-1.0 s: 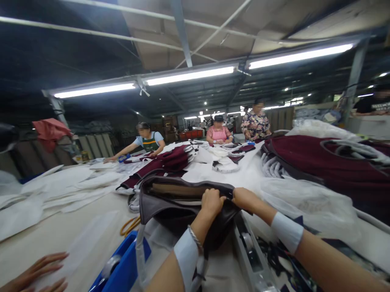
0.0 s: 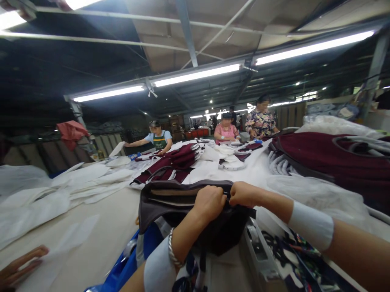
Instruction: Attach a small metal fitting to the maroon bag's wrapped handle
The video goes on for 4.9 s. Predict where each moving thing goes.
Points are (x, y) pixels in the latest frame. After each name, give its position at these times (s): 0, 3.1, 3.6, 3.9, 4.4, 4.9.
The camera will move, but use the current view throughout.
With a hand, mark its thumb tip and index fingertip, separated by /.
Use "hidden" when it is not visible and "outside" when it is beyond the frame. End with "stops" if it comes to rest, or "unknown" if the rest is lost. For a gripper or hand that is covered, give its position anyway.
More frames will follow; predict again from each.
maroon bag with wrapped handles: (195, 213) hidden (224, 193) (228, 183) (239, 177) (207, 179)
white paper sheet: hidden hidden hidden hidden (234, 213) (268, 164)

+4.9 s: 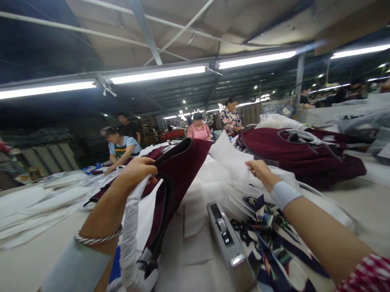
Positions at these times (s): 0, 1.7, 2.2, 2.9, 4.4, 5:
maroon bag with wrapped handles: (174, 182) (201, 205) (201, 205) (199, 205) (194, 207) (191, 211)
left hand: (159, 173)/(161, 168) outside outside/(167, 279) outside outside outside
right hand: (244, 162)/(246, 167) (266, 253)/(260, 249) outside outside outside outside

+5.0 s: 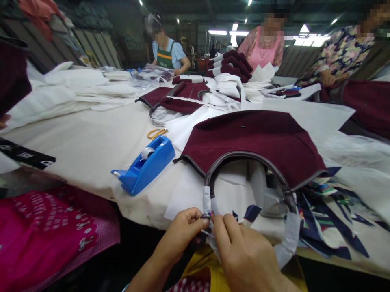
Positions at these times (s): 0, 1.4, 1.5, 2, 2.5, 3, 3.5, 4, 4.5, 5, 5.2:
patterned scarf charm with metal clasp: (213, 222) (219, 250) (207, 259) (216, 251) (204, 265) (197, 268) (193, 263) (201, 270) (202, 263) (204, 267) (203, 267)
left hand: (208, 221)/(204, 226) (213, 241)/(216, 224) (210, 246)/(214, 224) (209, 237)/(211, 223) (208, 235)/(205, 237) (200, 253)/(203, 250) (205, 239)/(201, 252) (208, 248)/(213, 261) (208, 250)/(211, 262) (209, 253)/(211, 265) (209, 254)/(212, 266)
right hand: (221, 232)/(216, 218) outside unknown

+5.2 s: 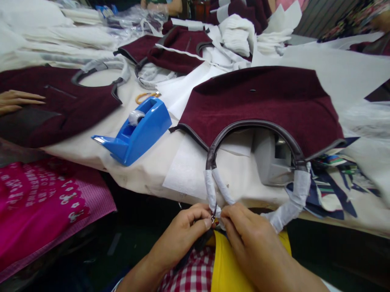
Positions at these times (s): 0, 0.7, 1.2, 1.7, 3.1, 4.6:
left hand: (212, 220)/(215, 230) (214, 222)/(217, 232) (215, 224)/(218, 234) (217, 222)/(219, 232) (216, 225)/(220, 234) (209, 214)/(210, 222)
right hand: (229, 219)/(223, 226) (228, 221)/(224, 230) (227, 221)/(222, 228) (230, 224)/(223, 231) (228, 225)/(225, 234) (228, 221)/(213, 217)

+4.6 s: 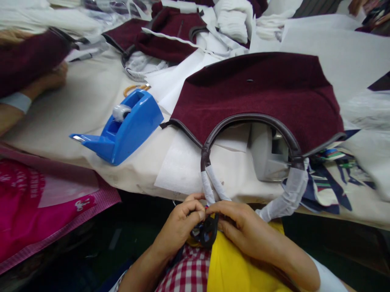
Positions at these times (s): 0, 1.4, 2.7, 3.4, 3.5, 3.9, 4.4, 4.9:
patterned scarf charm with metal clasp: (205, 230) (203, 230) (200, 236) (201, 232) (199, 232) (199, 236) (196, 239) (190, 228)
left hand: (202, 213)/(204, 222) (196, 219)/(204, 221) (205, 225)/(205, 223) (207, 236)/(198, 226) (205, 235)/(197, 227) (208, 241)/(199, 232) (209, 242)/(200, 238) (197, 224)/(194, 216)
right hand: (221, 221)/(206, 218) (209, 218)/(205, 223) (220, 224)/(213, 226) (221, 238)/(213, 235) (220, 239)/(212, 239) (216, 245)/(210, 244) (213, 244)/(207, 238) (205, 228)/(200, 231)

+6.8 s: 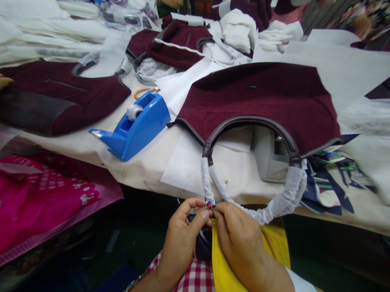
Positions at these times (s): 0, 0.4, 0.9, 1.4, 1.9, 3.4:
patterned scarf charm with metal clasp: (205, 219) (204, 216) (202, 216) (201, 215) (200, 213) (200, 210)
right hand: (219, 214)/(214, 216) (218, 215)/(213, 221) (215, 212)/(211, 219) (214, 211)/(209, 214) (214, 207)/(208, 211) (212, 205)/(209, 209)

